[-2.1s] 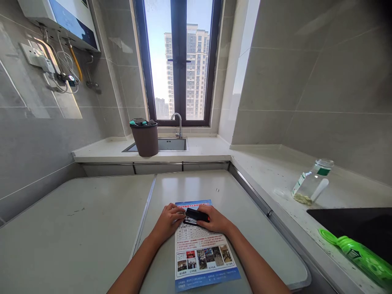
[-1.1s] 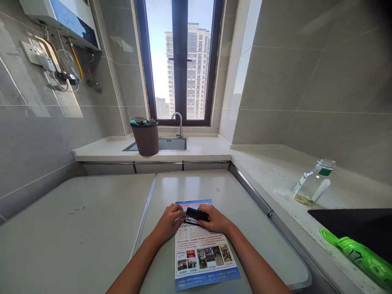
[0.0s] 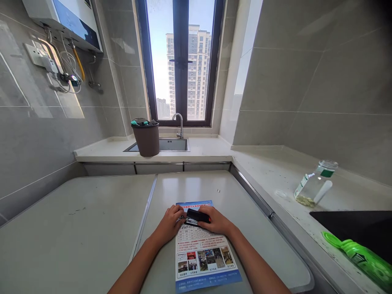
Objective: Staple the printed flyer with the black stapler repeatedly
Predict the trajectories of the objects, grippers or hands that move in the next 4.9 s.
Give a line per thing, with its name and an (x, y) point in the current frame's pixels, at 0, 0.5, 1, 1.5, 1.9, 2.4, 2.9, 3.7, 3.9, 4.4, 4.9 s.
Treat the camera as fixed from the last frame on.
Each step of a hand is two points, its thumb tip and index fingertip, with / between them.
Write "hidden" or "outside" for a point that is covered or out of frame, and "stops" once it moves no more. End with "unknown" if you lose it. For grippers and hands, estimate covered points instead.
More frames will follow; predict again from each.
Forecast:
left hand: (183, 219)/(187, 219) (183, 219)/(186, 219) (181, 214)/(185, 215) (183, 215)/(185, 216) (183, 216)/(186, 217) (184, 218)/(187, 218) (185, 218)/(187, 219) (179, 219)/(179, 221) (183, 222)/(182, 217) (182, 214)/(179, 213) (177, 205)/(176, 209)
right hand: (199, 225)/(201, 220) (199, 225)/(201, 220) (199, 224)/(201, 221) (200, 224)/(201, 220) (200, 225)/(201, 221) (199, 225)/(200, 221) (199, 226)/(201, 221) (199, 221)/(200, 218) (198, 225)/(197, 219) (194, 221)/(193, 213) (199, 221)/(197, 213)

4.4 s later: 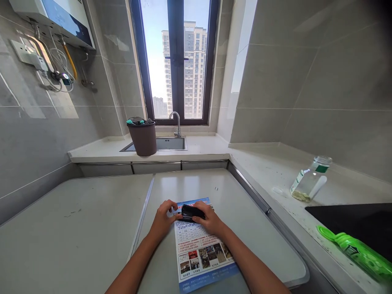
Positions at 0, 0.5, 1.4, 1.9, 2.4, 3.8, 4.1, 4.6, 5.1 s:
black stapler: (192, 213) (195, 214) (218, 208) (218, 208) (218, 208) (162, 209) (179, 208) (198, 202) (221, 198)
printed flyer: (200, 243) (200, 243) (227, 229) (189, 232) (170, 234) (168, 234) (168, 234) (199, 233) (199, 232)
left hand: (180, 213)/(176, 211) (175, 204)/(173, 208) (168, 200)/(169, 207) (139, 196)/(140, 199) (133, 198)/(134, 201) (142, 196)/(143, 200) (161, 198)/(162, 204) (178, 215)/(181, 207) (177, 215)/(178, 202)
right hand: (192, 219)/(190, 211) (196, 219)/(195, 211) (221, 190)/(219, 190) (192, 199)/(183, 188) (184, 192)/(180, 188) (164, 217)/(162, 208) (181, 215)/(178, 205) (202, 205)/(199, 197) (226, 201)/(220, 194)

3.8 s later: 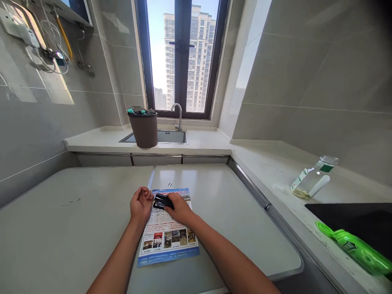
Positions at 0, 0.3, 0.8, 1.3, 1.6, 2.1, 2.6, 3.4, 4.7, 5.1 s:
black stapler: (164, 202) (180, 201) (199, 196) (222, 193) (219, 193) (214, 197) (209, 196) (207, 198) (191, 208) (191, 211)
printed flyer: (170, 225) (170, 225) (199, 225) (199, 224) (191, 223) (190, 218) (190, 220) (190, 221) (197, 226) (198, 225)
left hand: (143, 188)/(144, 192) (163, 190)/(164, 197) (180, 208)/(182, 200) (178, 208)/(179, 195) (173, 200)/(174, 192) (172, 197)/(171, 191) (174, 198)/(174, 192) (174, 199)/(174, 193) (176, 206)/(181, 203) (176, 205)/(183, 206)
right hand: (165, 209)/(164, 200) (182, 208)/(180, 198) (203, 199)/(201, 191) (227, 196)/(221, 189) (224, 197)/(218, 189) (215, 198)/(211, 192) (209, 196)/(204, 192) (209, 198)/(203, 195) (197, 210)/(190, 200) (196, 216)/(189, 205)

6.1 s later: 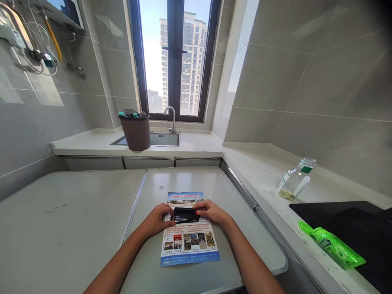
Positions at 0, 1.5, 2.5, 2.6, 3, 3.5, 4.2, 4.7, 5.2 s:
left hand: (175, 223)/(174, 218) (167, 203)/(172, 202) (171, 204)/(173, 196) (174, 208)/(176, 199) (181, 219)/(180, 209) (166, 197)/(165, 204) (163, 200)/(162, 201) (163, 191)/(165, 189) (163, 202)/(166, 200)
right hand: (195, 214)/(192, 210) (186, 213)/(178, 211) (188, 212)/(188, 203) (185, 214)/(184, 202) (180, 220)/(177, 218) (210, 188)/(209, 189) (213, 197)/(212, 199) stops

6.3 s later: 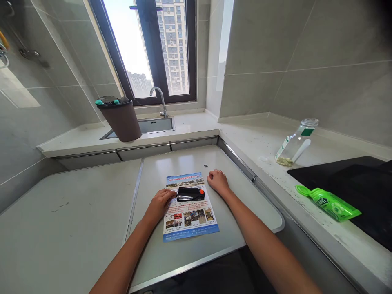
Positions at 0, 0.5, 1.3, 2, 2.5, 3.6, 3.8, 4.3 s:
black stapler: (190, 194) (190, 194) (190, 195) (191, 186) (210, 174) (203, 180) stops
left hand: (173, 196)/(178, 196) (174, 197)/(178, 196) (167, 199)/(170, 198) (174, 193)/(174, 192) (173, 181)/(173, 183) (171, 178)/(172, 181) stops
right hand: (210, 176)/(210, 180) (210, 177)/(210, 181) (192, 190)/(193, 188) (192, 188)/(190, 182) (211, 174)/(206, 168) (203, 182)/(197, 178) stops

